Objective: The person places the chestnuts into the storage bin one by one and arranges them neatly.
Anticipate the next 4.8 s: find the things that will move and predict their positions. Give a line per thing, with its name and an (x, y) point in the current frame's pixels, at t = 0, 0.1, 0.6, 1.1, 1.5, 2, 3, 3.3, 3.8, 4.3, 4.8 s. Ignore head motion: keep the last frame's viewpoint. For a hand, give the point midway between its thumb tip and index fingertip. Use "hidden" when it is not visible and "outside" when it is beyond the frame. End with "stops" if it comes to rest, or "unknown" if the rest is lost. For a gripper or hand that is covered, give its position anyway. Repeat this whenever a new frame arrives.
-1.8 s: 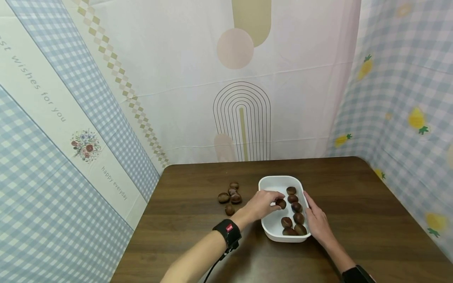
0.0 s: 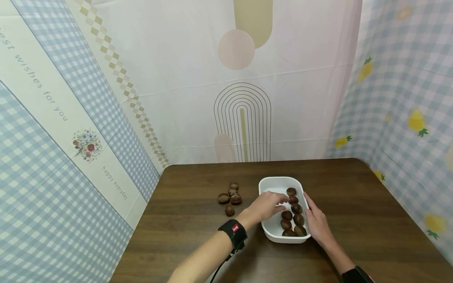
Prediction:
brown chestnut: (230, 211) (230, 211) (230, 211) (230, 211) (230, 211) (230, 209) (229, 209) (231, 203) (239, 195) (251, 191) (261, 191)
left hand: (288, 204) (285, 200) (259, 189) (238, 196) (234, 202) (233, 206) (233, 207) (235, 201) (245, 194) (257, 190) (265, 190)

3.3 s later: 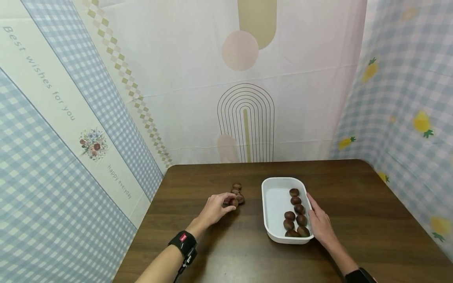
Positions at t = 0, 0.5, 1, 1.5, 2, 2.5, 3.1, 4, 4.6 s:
brown chestnut: (234, 203) (242, 195) (254, 191) (264, 191) (273, 193) (281, 197) (287, 200) (290, 205) (288, 207)
left hand: (238, 201) (248, 194) (260, 191) (268, 190) (277, 192) (286, 195) (292, 201) (294, 206) (292, 200)

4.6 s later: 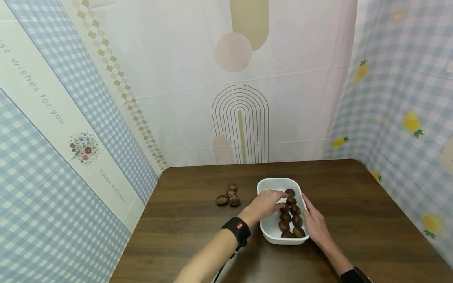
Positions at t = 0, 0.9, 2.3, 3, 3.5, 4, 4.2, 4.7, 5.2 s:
brown chestnut: (234, 201) hidden (234, 203) (234, 200) (238, 195) (247, 190) (253, 189) (262, 188) (272, 190)
left hand: (287, 201) (249, 191) (238, 202) (239, 199) (243, 195) (253, 190) (257, 189) (266, 187) (276, 189)

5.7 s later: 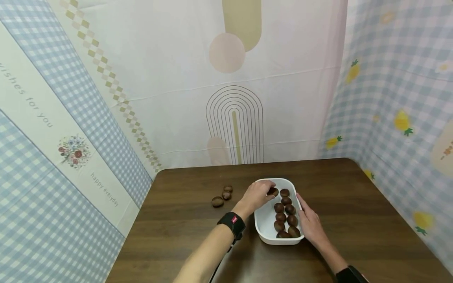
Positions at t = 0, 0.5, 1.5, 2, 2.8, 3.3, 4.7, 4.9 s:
brown chestnut: (217, 202) (217, 202) (217, 202) (217, 202) (217, 202) (218, 201) (227, 194) (233, 193)
left hand: (276, 191) (278, 193) (273, 187) (240, 179) (220, 193) (220, 198) (230, 192) (236, 192)

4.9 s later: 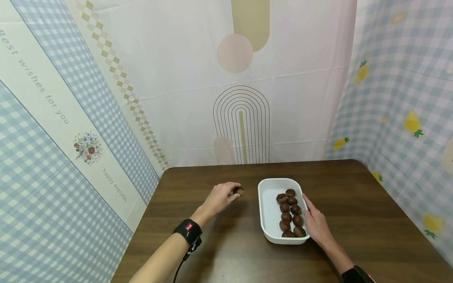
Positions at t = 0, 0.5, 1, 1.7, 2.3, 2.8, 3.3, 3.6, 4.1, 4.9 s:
brown chestnut: (239, 191) (256, 198) (268, 210) (274, 223) (276, 230) stops
left hand: (242, 190) (257, 197) (270, 208) (277, 222) (279, 229) (281, 227) (258, 186) (244, 181) (237, 189) (236, 196)

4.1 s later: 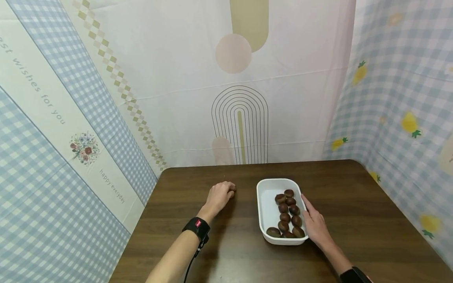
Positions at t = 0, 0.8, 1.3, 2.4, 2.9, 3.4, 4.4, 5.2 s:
small brown chestnut: (231, 194) (231, 197) (234, 195) (263, 195) (270, 204) (272, 215) (272, 222) (273, 223)
left hand: (236, 189) (235, 197) (238, 195) (267, 196) (275, 205) (276, 216) (277, 221) (266, 196)

